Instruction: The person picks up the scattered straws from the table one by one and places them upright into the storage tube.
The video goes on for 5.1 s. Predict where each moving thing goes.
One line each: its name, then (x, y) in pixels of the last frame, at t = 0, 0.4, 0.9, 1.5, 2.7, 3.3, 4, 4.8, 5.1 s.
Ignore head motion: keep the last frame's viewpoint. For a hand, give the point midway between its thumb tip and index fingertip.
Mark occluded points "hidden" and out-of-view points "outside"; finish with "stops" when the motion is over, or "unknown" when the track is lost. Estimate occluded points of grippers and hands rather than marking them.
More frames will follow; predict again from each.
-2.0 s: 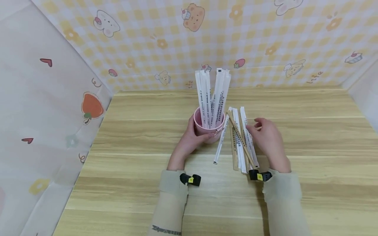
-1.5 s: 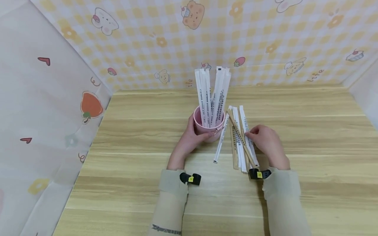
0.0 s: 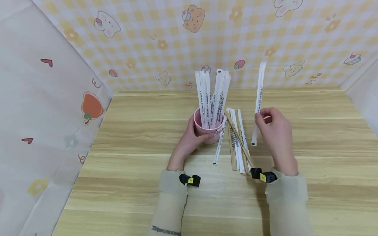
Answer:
white paper-wrapped straw: (258, 104) (258, 87) (246, 85) (235, 95) (223, 101) stops
right hand: (257, 114) (250, 101) (236, 100) (227, 103) (221, 113) (230, 111) (240, 120) (242, 134) (241, 135)

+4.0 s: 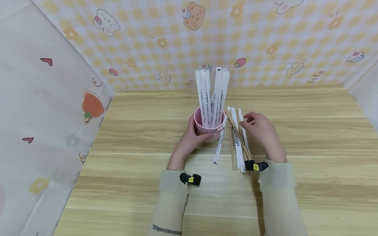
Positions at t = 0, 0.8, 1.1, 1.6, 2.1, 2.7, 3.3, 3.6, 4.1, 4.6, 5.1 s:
white paper-wrapped straw: (245, 138) (244, 138) (243, 138) (244, 138) (250, 127) (253, 104) (278, 87) (260, 90) (235, 98) (228, 100) (227, 102)
right hand: (241, 119) (242, 133) (242, 134) (244, 134) (250, 123) (255, 105) (265, 96) (251, 98) (234, 103) (225, 109) (223, 111)

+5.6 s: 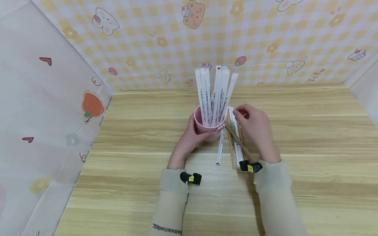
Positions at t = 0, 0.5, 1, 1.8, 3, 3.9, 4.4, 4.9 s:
brown paper-wrapped straw: (239, 142) (239, 142) (238, 141) (242, 137) (265, 87) (252, 94) (236, 97) (227, 99)
right hand: (233, 111) (240, 123) (236, 137) (239, 136) (249, 99) (237, 101) (227, 107) (222, 111)

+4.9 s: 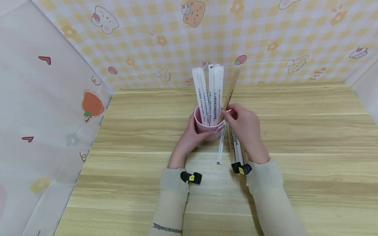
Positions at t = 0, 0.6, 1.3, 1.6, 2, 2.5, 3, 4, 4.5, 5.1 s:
brown paper-wrapped straw: (243, 141) (243, 141) (243, 141) (243, 141) (243, 141) (241, 140) (241, 136) (250, 129) (257, 97) (266, 89)
right hand: (223, 110) (222, 111) (229, 108) (241, 108) (242, 128) (240, 135) (238, 136) (247, 120) (256, 97) (254, 93)

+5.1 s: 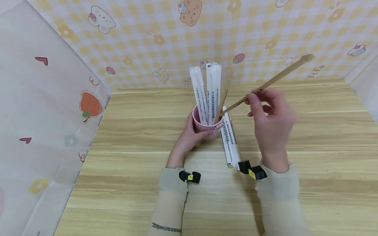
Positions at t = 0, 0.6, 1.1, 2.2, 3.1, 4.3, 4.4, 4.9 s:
brown paper-wrapped straw: (262, 88) (227, 94) (225, 97) stops
right hand: (251, 92) (224, 100) (221, 105) (221, 108) (234, 120) (230, 136) (229, 136) (234, 131)

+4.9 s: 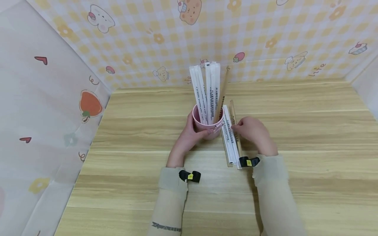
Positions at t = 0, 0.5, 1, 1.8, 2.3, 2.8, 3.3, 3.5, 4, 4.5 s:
brown paper-wrapped straw: (237, 132) (244, 111) (274, 86) (247, 91) (220, 100) (214, 101) (208, 100) (192, 105) stops
right hand: (234, 130) (241, 109) (260, 91) (234, 96) (215, 108) (212, 113) (211, 112) (211, 112) (223, 105) (237, 105)

